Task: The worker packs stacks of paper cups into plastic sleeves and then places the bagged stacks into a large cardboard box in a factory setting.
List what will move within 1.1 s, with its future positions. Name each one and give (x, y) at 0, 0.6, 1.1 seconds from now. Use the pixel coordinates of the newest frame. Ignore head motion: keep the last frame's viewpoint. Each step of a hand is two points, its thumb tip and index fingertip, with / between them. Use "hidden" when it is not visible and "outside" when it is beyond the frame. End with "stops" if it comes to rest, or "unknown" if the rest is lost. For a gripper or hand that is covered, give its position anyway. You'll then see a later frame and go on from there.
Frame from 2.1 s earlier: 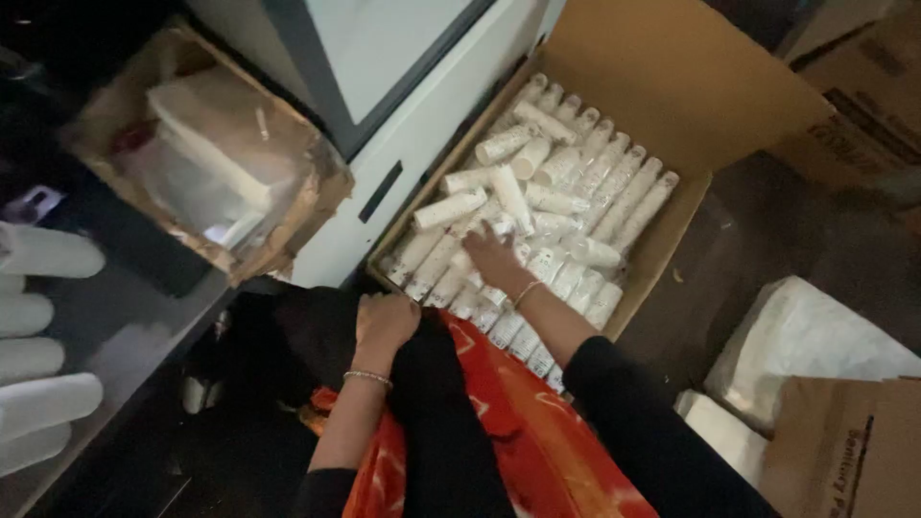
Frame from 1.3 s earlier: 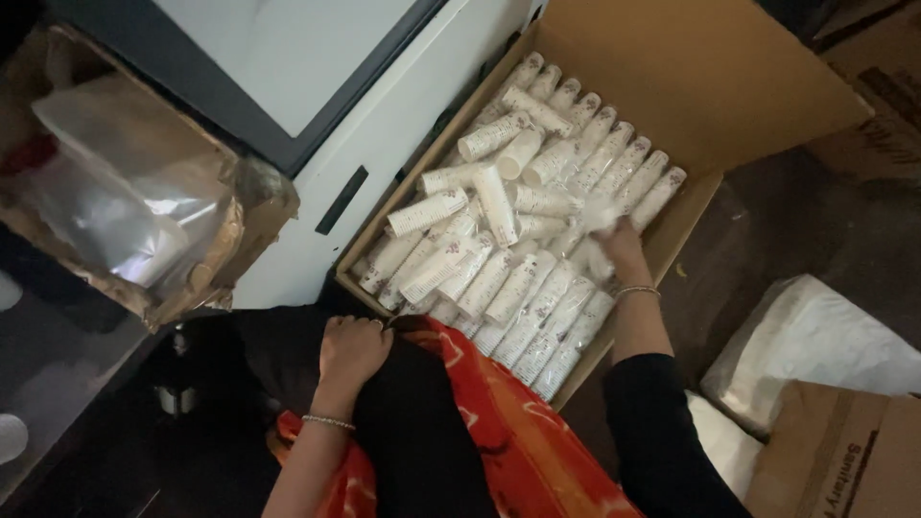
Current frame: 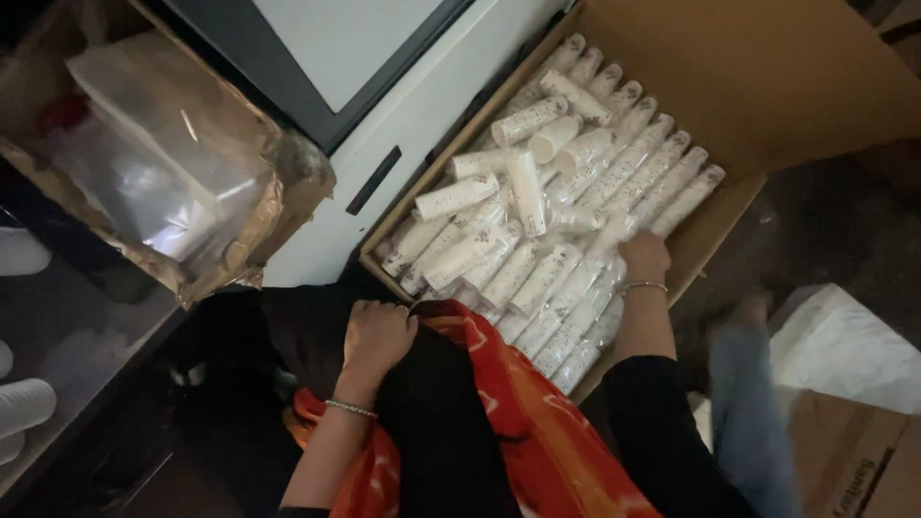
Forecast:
bagged stack of paper cups: (614, 236) (596, 226) hidden
bagged stack of paper cups: (527, 193) (527, 193) (590, 173)
right hand: (613, 237)/(622, 240) (584, 228)/(599, 241) (575, 188)/(603, 186)

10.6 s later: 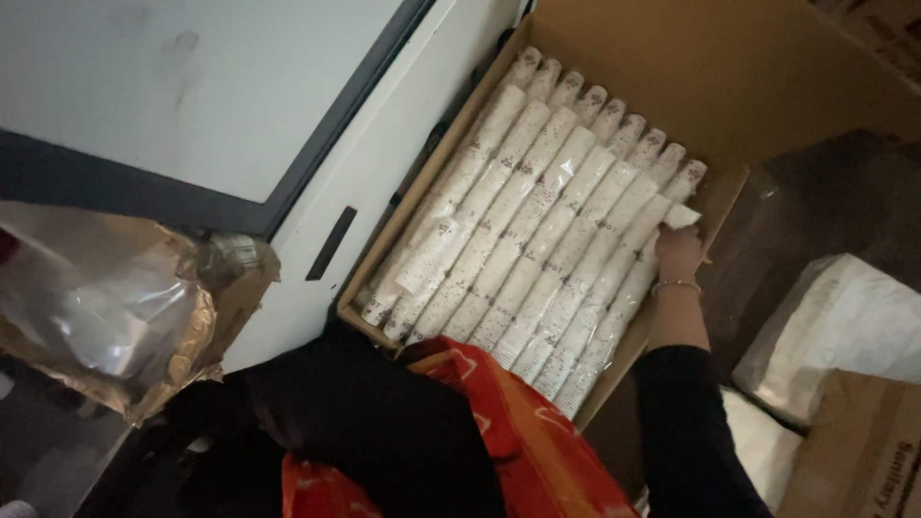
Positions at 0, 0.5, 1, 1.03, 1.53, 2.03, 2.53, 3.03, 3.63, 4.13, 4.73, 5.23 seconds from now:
bagged stack of paper cups: (678, 219) (646, 253) (646, 253) (646, 253) (646, 253) hidden hidden hidden hidden hidden hidden hidden
bagged stack of paper cups: (427, 256) (427, 256) (665, 142) (671, 147) (614, 184) (614, 184) hidden hidden hidden hidden hidden hidden
right hand: (661, 221)/(687, 230) (463, 252)/(446, 248) (631, 185)/(646, 165) (648, 181)/(664, 166) (467, 325)/(466, 302) (356, 329)/(346, 305) unknown

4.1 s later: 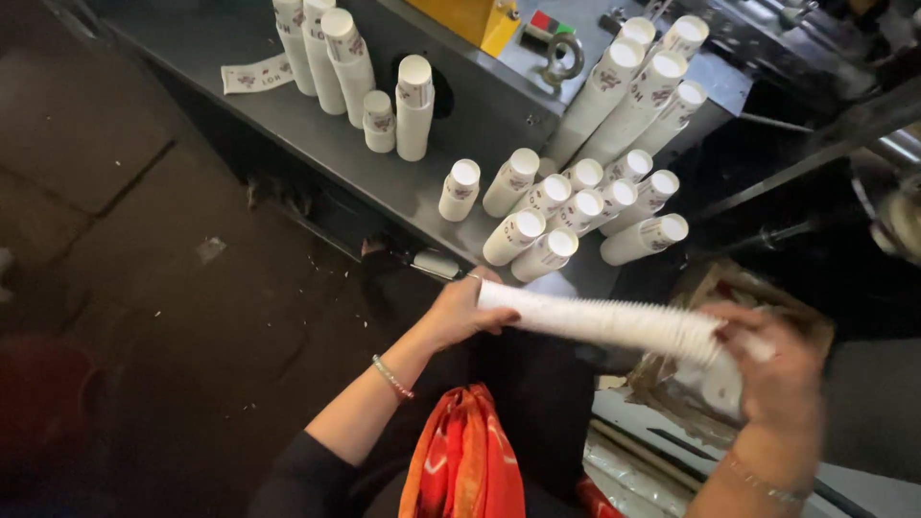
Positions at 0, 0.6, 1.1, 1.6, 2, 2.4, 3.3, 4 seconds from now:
long stack of paper cups: (622, 321) (627, 317) (624, 304) (667, 309) (576, 321) (573, 301) (620, 293) (455, 190)
short stack of paper cups: hidden hidden hidden hidden hidden hidden (552, 291) (579, 273)
short stack of paper cups: hidden hidden hidden (549, 289) (584, 244) stops
left hand: (511, 304)/(501, 286) (534, 335)/(530, 301) (546, 314)/(536, 319) (553, 315)/(547, 324) (532, 329)/(525, 324) (529, 318)/(521, 319) (555, 318)/(544, 339) (480, 209)/(462, 165)
right hand: (717, 333)/(714, 321) (575, 326)/(593, 291) (569, 318)/(592, 298) (596, 305)/(617, 288) (539, 333)/(554, 311) (542, 321)/(559, 312) (596, 313)/(615, 279) (551, 376)/(554, 351)

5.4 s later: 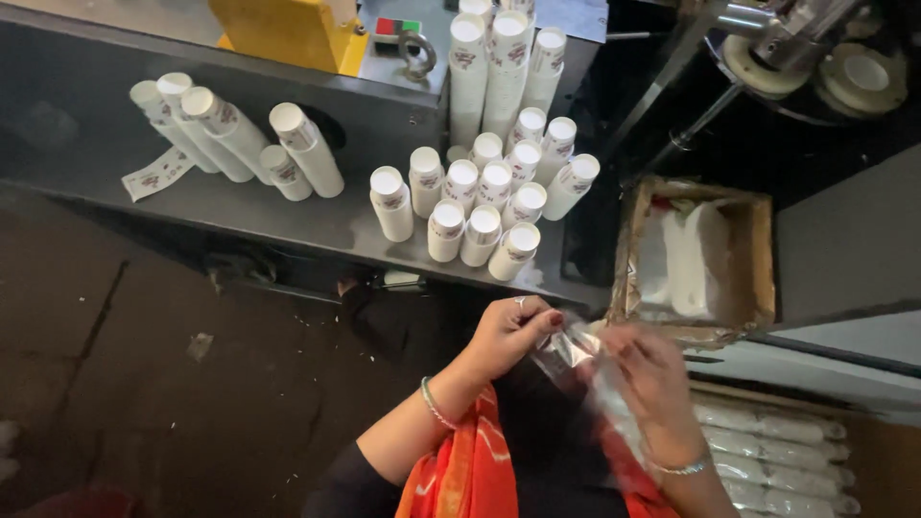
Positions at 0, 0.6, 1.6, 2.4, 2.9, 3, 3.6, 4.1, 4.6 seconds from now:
short stack of paper cups: (514, 250) (514, 250) (519, 284) (538, 390) hidden hidden hidden hidden hidden
clear plastic sleeve: (587, 371) (606, 378) (566, 256) (525, 389) hidden hidden hidden hidden hidden
clear plastic sleeve: hidden hidden hidden hidden hidden hidden (610, 308) (528, 344) (546, 364)
left hand: (559, 322)/(561, 327) (541, 323)/(537, 343) (488, 290)/(493, 287) (567, 364)/(560, 344) (559, 321)/(560, 323) (554, 323)/(554, 326) (544, 290)/(555, 308) (498, 296)/(494, 308) (514, 342)/(533, 330)
right hand: (584, 356)/(585, 343) (555, 331)/(562, 331) (525, 288)/(525, 271) (573, 370)/(581, 349) (701, 305)/(689, 301) (668, 279)/(666, 272) (636, 318)/(635, 315) (538, 248)/(549, 226) (551, 275)/(558, 254)

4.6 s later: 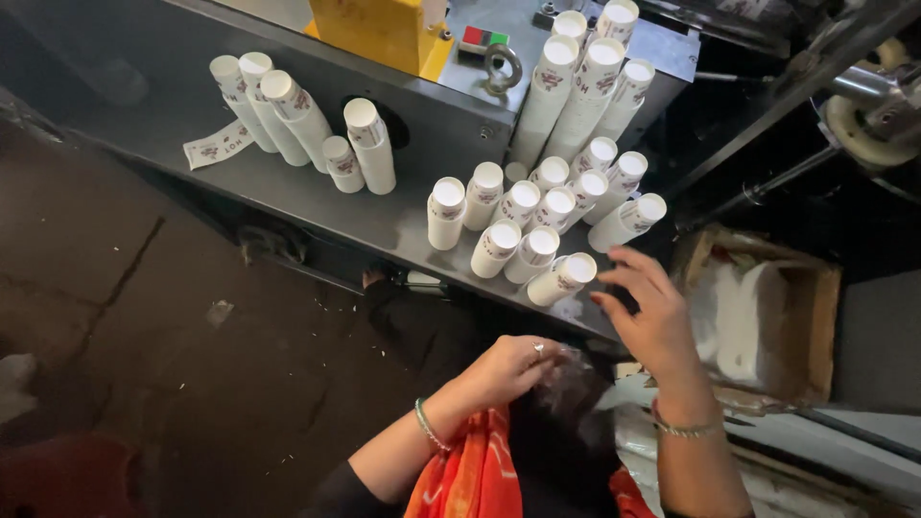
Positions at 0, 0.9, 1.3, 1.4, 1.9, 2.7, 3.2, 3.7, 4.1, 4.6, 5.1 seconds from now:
short stack of paper cups: (561, 279) (561, 279) (562, 280) (550, 290) (571, 404) hidden hidden hidden hidden hidden hidden
short stack of paper cups: (627, 223) (627, 223) (627, 223) (627, 223) (627, 223) (627, 223) (627, 223) (627, 223) (622, 234) (567, 273) (567, 273)
clear plastic sleeve: (578, 388) (573, 382) (584, 315) (605, 284) (566, 403) hidden hidden hidden hidden hidden hidden
clear plastic sleeve: hidden hidden hidden hidden hidden hidden (711, 290) (599, 383) (578, 396) (586, 386) (585, 395)
left hand: (547, 363)/(568, 352) (569, 376)/(557, 371) (530, 281)/(533, 282) (518, 292)/(519, 291) (557, 308)/(564, 308) (596, 353)/(597, 354) (582, 347)/(584, 351) (586, 335)/(590, 333) (579, 377)/(564, 378) (563, 365)/(584, 351) (552, 342)/(549, 353)
right hand: (593, 299)/(602, 279) (560, 328)/(564, 335) (575, 256)/(569, 256) (563, 276)/(556, 268) (576, 350)/(559, 340) (738, 375)/(738, 383) (709, 290)/(708, 279) (615, 376)/(608, 372) (627, 233)/(642, 219) (591, 327)/(592, 304) (587, 350)/(584, 355)

